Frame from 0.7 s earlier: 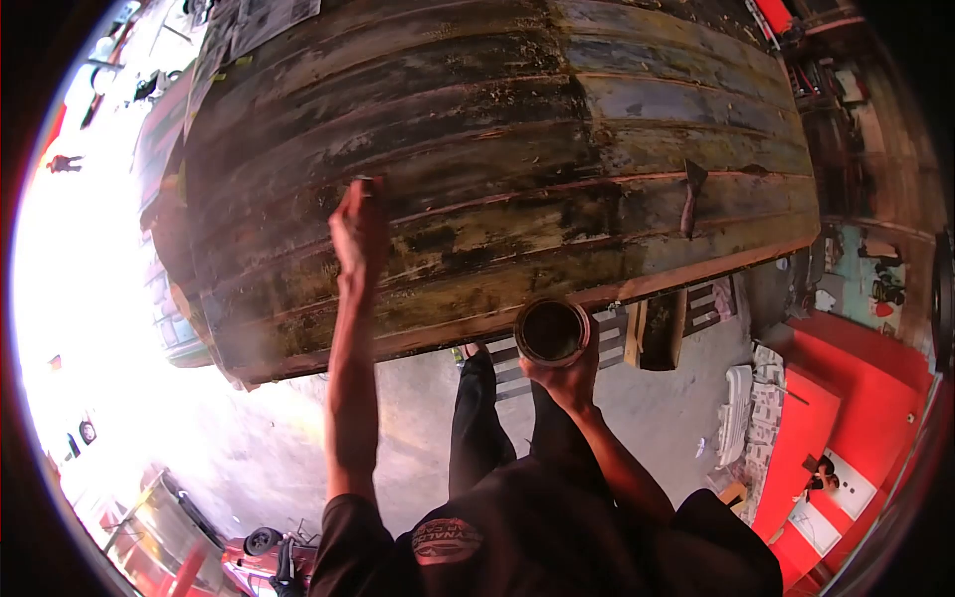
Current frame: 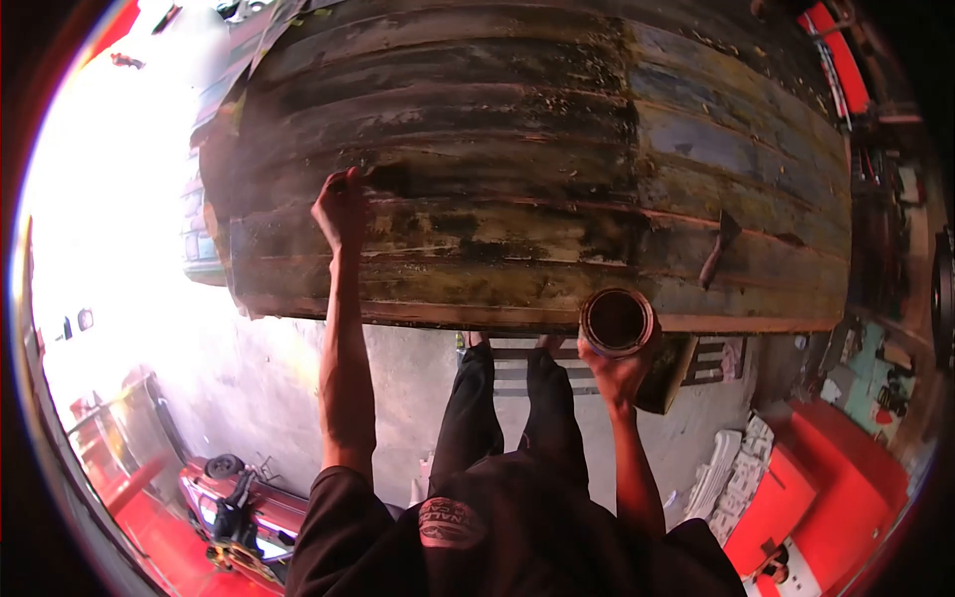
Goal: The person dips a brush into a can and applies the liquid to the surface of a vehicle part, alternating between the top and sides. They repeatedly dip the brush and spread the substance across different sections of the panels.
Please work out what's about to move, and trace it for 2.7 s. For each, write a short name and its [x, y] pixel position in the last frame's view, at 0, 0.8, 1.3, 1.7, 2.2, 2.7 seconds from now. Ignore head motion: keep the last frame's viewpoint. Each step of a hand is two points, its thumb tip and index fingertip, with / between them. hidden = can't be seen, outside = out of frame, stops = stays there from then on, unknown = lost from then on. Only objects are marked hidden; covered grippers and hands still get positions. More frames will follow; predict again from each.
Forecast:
small paintbrush: [376, 179] [307, 245] [301, 254] [310, 246] [316, 238] [347, 206]
open metal can with blue label: [618, 322] [443, 167] [422, 164] [419, 160] [444, 150] [518, 146]
left hand: [356, 170]/[360, 173] [299, 247]/[300, 244] [295, 252]/[296, 249] [301, 248]/[303, 245] [298, 244]/[303, 241] [323, 213]/[327, 212]
right hand: [581, 341]/[631, 309] [471, 190]/[428, 138] [450, 179]/[399, 136] [444, 186]/[403, 127] [439, 190]/[445, 120] [489, 181]/[540, 120]

